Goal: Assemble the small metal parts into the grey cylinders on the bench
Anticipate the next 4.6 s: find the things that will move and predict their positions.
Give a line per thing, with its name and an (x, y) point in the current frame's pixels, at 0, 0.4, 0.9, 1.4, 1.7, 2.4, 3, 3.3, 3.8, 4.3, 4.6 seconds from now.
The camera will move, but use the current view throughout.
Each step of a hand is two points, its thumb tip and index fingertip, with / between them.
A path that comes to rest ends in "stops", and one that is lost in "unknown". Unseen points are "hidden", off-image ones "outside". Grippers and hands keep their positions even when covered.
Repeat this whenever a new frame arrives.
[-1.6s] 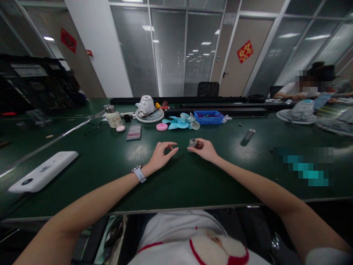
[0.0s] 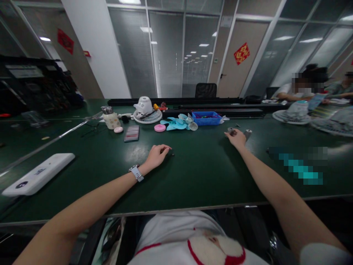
grey metal cylinder: (231, 132) (230, 133) (230, 134) (230, 134) (230, 134) (230, 134) (231, 132) (230, 132) (180, 156) stops
small metal part: (173, 155) (173, 155) (202, 137) (226, 123) (231, 125) (230, 128) hidden hidden hidden (177, 144) (174, 153)
left hand: (169, 148)/(171, 150) (168, 148)/(170, 150) (168, 148)/(170, 151) (169, 149)/(170, 150) (169, 149)/(170, 151) (169, 150)/(170, 151) (169, 150)/(171, 151) (169, 150)/(171, 151) (177, 152)/(178, 147) (175, 147)/(176, 146) (173, 153)/(174, 152)
right hand: (225, 133)/(230, 131) (217, 131)/(225, 123) (176, 160)/(171, 160) (228, 125)/(226, 123) (233, 126)/(232, 124) (230, 128)/(231, 125) (226, 134)/(233, 129) (224, 132)/(230, 129) (178, 163)/(176, 152) stops

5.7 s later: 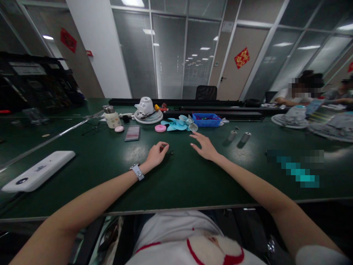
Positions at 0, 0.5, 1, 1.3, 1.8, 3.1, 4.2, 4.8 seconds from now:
grey metal cylinder: (232, 135) (232, 135) (232, 135) (232, 135) (232, 135) (232, 135) (216, 132) (181, 155)
small metal part: (172, 154) (172, 154) (172, 154) (175, 154) (200, 133) (232, 130) hidden hidden
left hand: (168, 146)/(168, 146) (167, 147)/(168, 146) (168, 148)/(168, 146) (167, 148)/(168, 147) (168, 148)/(167, 145) (168, 149)/(167, 146) (172, 150)/(171, 146) (180, 153)/(182, 152)
right hand: (194, 144)/(191, 135) (180, 158)/(173, 151) (177, 158)/(170, 151) (178, 156)/(174, 154) (204, 136)/(202, 133) (235, 131)/(234, 130) (213, 135)/(216, 132) (177, 165)/(176, 155)

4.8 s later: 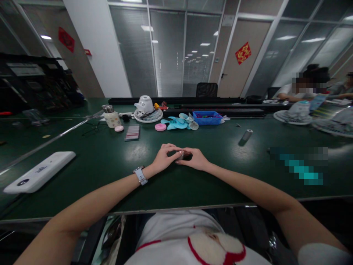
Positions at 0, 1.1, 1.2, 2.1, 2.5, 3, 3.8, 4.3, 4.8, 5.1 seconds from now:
grey metal cylinder: (181, 155) (226, 131) stops
small metal part: hidden (173, 153) (173, 153) (201, 131) (211, 123) (228, 125) (231, 123) hidden hidden hidden
left hand: (181, 153)/(182, 151) (171, 148)/(172, 147) (171, 148)/(172, 147) (168, 144)/(167, 145) (168, 145)/(167, 145) (168, 144)/(167, 145) (169, 145)/(168, 146) stops
right hand: (178, 164)/(176, 154) (220, 132)/(224, 129) (224, 132)/(228, 130) (177, 160)/(169, 159) (217, 129)/(210, 125) (233, 129)/(228, 124) (233, 127)/(229, 123) (228, 129)/(227, 125) (225, 133)/(233, 126) (224, 133)/(230, 127)

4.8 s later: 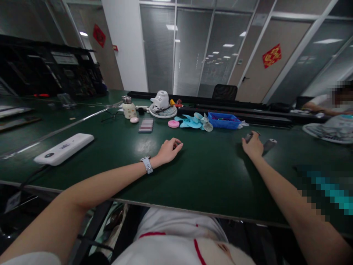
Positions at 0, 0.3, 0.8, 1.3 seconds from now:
grey metal cylinder: (248, 138) (247, 138) (229, 137) (191, 152)
left hand: (183, 145)/(181, 144) (183, 145)/(181, 144) (187, 146)/(185, 144) (192, 150)/(194, 147)
right hand: (243, 139)/(253, 132) (243, 139)/(250, 133) (223, 138)/(230, 131) (188, 158)/(189, 141)

